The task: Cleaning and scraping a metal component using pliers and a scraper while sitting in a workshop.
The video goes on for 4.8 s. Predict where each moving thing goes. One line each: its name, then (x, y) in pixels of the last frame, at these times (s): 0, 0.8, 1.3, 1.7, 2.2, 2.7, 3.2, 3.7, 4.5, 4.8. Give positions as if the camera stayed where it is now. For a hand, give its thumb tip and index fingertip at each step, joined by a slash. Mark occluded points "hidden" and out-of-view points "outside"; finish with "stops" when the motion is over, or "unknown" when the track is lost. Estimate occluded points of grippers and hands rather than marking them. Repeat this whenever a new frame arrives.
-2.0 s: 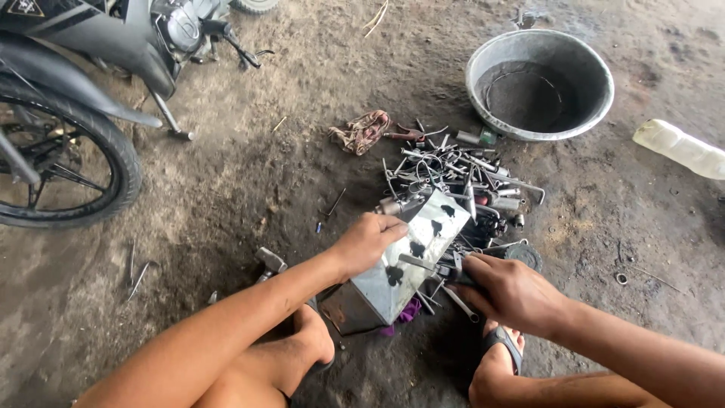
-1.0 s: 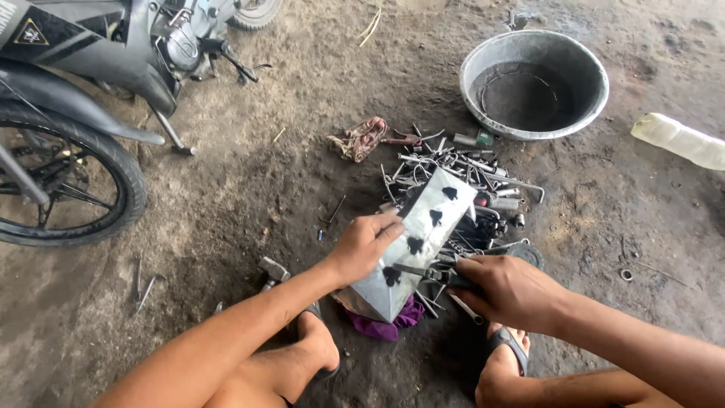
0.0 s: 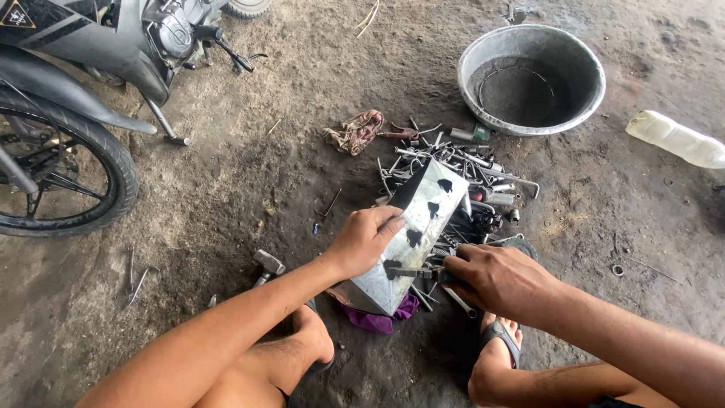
sheet metal box with cut-out holes: (408, 236) (388, 255) (381, 227) (394, 188) (375, 172) (384, 174) (374, 177) (374, 184) (383, 212) (384, 211)
green-handled pliers: (436, 273) (413, 277) (415, 277) (422, 273) (434, 250) (446, 249) (436, 260) (428, 263) stops
left hand: (402, 220)/(402, 216) (390, 239)/(387, 227) (371, 220)/(370, 205) (379, 214)/(375, 207) (359, 194)/(359, 180) (363, 197)/(363, 182) (360, 194)/(360, 182) (363, 197)/(360, 185) (375, 198)/(372, 193) (377, 200)/(372, 192)
right hand: (458, 286)/(462, 278) (448, 277)/(456, 277) (435, 296)/(438, 290) (430, 295)/(441, 297) (441, 280)/(450, 280) (441, 282)/(450, 281) (437, 284)/(450, 280) (440, 284)/(451, 281) (440, 282)/(451, 283) (433, 282)/(443, 285)

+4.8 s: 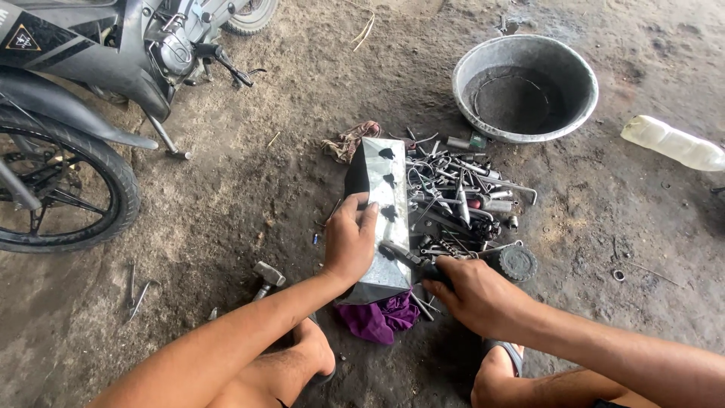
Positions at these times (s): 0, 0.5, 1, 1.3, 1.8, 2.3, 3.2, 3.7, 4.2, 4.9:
sheet metal box with cut-out holes: (381, 219) (384, 200) (402, 197) (407, 215) (413, 223) (413, 231) (387, 236) (370, 237) (344, 189) (368, 220)
green-handled pliers: (426, 265) (438, 268) (432, 293) (434, 308) (435, 313) (433, 317) (412, 298) (420, 278) (435, 252) (436, 253)
left hand: (373, 208)/(369, 201) (375, 215)/(372, 200) (392, 234)/(396, 221) (409, 253)/(413, 242) (414, 269)/(427, 260) (412, 272)/(430, 264) (378, 226)/(380, 217) (377, 221)/(375, 235) (353, 199)/(354, 223) (359, 207)/(355, 239)
right hand: (430, 288)/(440, 291) (448, 293)/(458, 297) (436, 310)/(454, 320) (428, 315)/(452, 326) (424, 314)/(448, 326) (421, 316)/(439, 326) (419, 319)/(431, 319) (433, 300)/(444, 290) (442, 286)/(451, 276) (448, 281)/(460, 273)

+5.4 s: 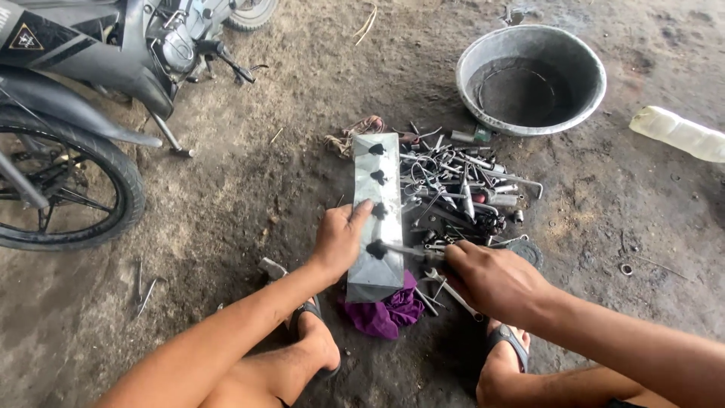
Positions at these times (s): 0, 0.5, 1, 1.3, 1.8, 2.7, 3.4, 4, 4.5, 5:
sheet metal box with cut-out holes: (376, 215) (376, 211) (383, 201) (384, 198) (386, 202) (395, 205) (400, 211) (418, 233) (413, 241) (403, 266)
green-handled pliers: (434, 257) (454, 267) (446, 276) (464, 283) (439, 269) (443, 281) (486, 198) (502, 177) (497, 180) (484, 188)
left hand: (368, 206)/(370, 233) (365, 205)/(368, 232) (370, 209)/(376, 230) (368, 207)/(366, 233) (370, 211)/(372, 230) (376, 217)/(375, 239) (396, 226)/(387, 249) (409, 258)/(401, 260) (405, 260)/(383, 266) (398, 271)/(400, 259)
right hand: (447, 276)/(455, 270) (451, 279)/(461, 273) (453, 294)/(465, 284) (465, 296)/(465, 283) (451, 291)/(467, 287) (453, 295)/(464, 285) (464, 214)/(466, 232) (480, 176)/(478, 201) (460, 197)/(479, 212) (457, 210)/(471, 211)

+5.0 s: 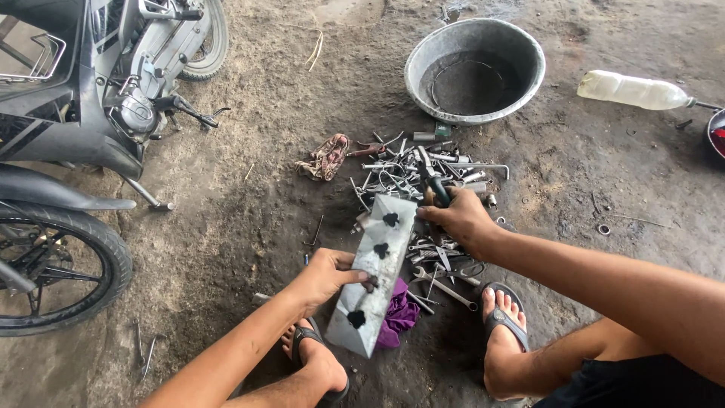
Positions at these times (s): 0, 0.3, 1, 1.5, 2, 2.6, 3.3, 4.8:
sheet metal box with cut-out holes: (373, 274) (366, 296) (353, 257) (339, 227) (320, 223) (326, 208) (320, 205) (359, 203)
green-handled pliers: (434, 184) (418, 194) (407, 222) (396, 252) (392, 257) (363, 264) (366, 264) (409, 276)
left hand: (368, 279)/(369, 268) (370, 277)/(365, 278) (354, 240)/(354, 250) (337, 219)/(328, 236) (310, 213)/(315, 226) (322, 215)/(332, 221) (326, 218)/(327, 225) (373, 246)/(354, 252)
right hand: (413, 210)/(428, 208) (409, 227)/(417, 222) (402, 255)/(412, 250) (402, 283)/(406, 277) (393, 282)/(403, 283) (370, 271)/(363, 286) (372, 255)/(370, 287) (405, 267)/(422, 282)

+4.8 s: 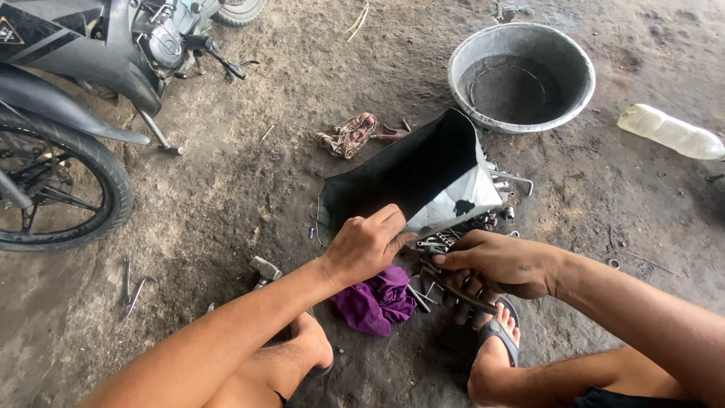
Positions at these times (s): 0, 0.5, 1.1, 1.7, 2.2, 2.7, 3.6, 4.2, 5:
sheet metal box with cut-out holes: (410, 185) (412, 183) (368, 209) (373, 211) (378, 206) (381, 222) (382, 223) (377, 225) (384, 195)
green-handled pliers: (444, 270) (441, 267) (428, 246) (417, 245) (423, 246) (432, 245) (429, 246) (445, 232) (445, 265)
left hand: (417, 232)/(394, 234) (411, 227)/(391, 225) (362, 194)/(358, 209) (364, 194)/(365, 196) (366, 193)/(363, 198) (368, 198)/(374, 208) (375, 199)/(371, 227) (394, 225)/(375, 225) (384, 250)/(378, 243)
right hand: (442, 260)/(456, 278) (430, 266)/(443, 281) (434, 265)/(444, 276) (442, 270)/(451, 264) (440, 268)/(448, 273) (442, 265)/(453, 259) (443, 273)/(450, 261) (457, 263)/(466, 258) (448, 262)/(456, 281)

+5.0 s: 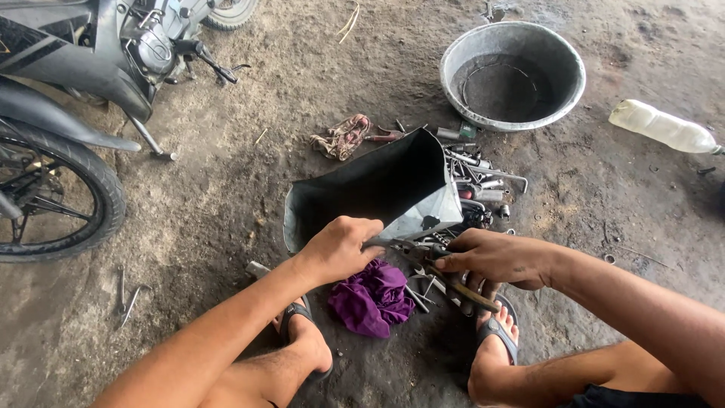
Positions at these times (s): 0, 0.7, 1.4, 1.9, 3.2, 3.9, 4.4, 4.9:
sheet metal box with cut-out holes: (377, 195) (371, 221) (339, 211) (342, 211) (363, 233) (370, 233) stops
green-handled pliers: (439, 264) (426, 244) (433, 237) (424, 231) (426, 222) (441, 229) (429, 237) (463, 180)
left hand: (378, 251)/(372, 244) (380, 234)/(364, 230) (373, 226)/(357, 227) (377, 228)/(366, 227) (365, 225)/(355, 217) (371, 231)/(358, 226) (363, 224)/(354, 222) (363, 231)/(354, 227)
right hand: (442, 261)/(451, 279) (424, 264)/(444, 276) (441, 260)/(451, 252) (440, 256)/(450, 249) (437, 252)/(444, 241) (443, 253)/(449, 241) (436, 263)/(446, 256) (443, 209)/(458, 224)

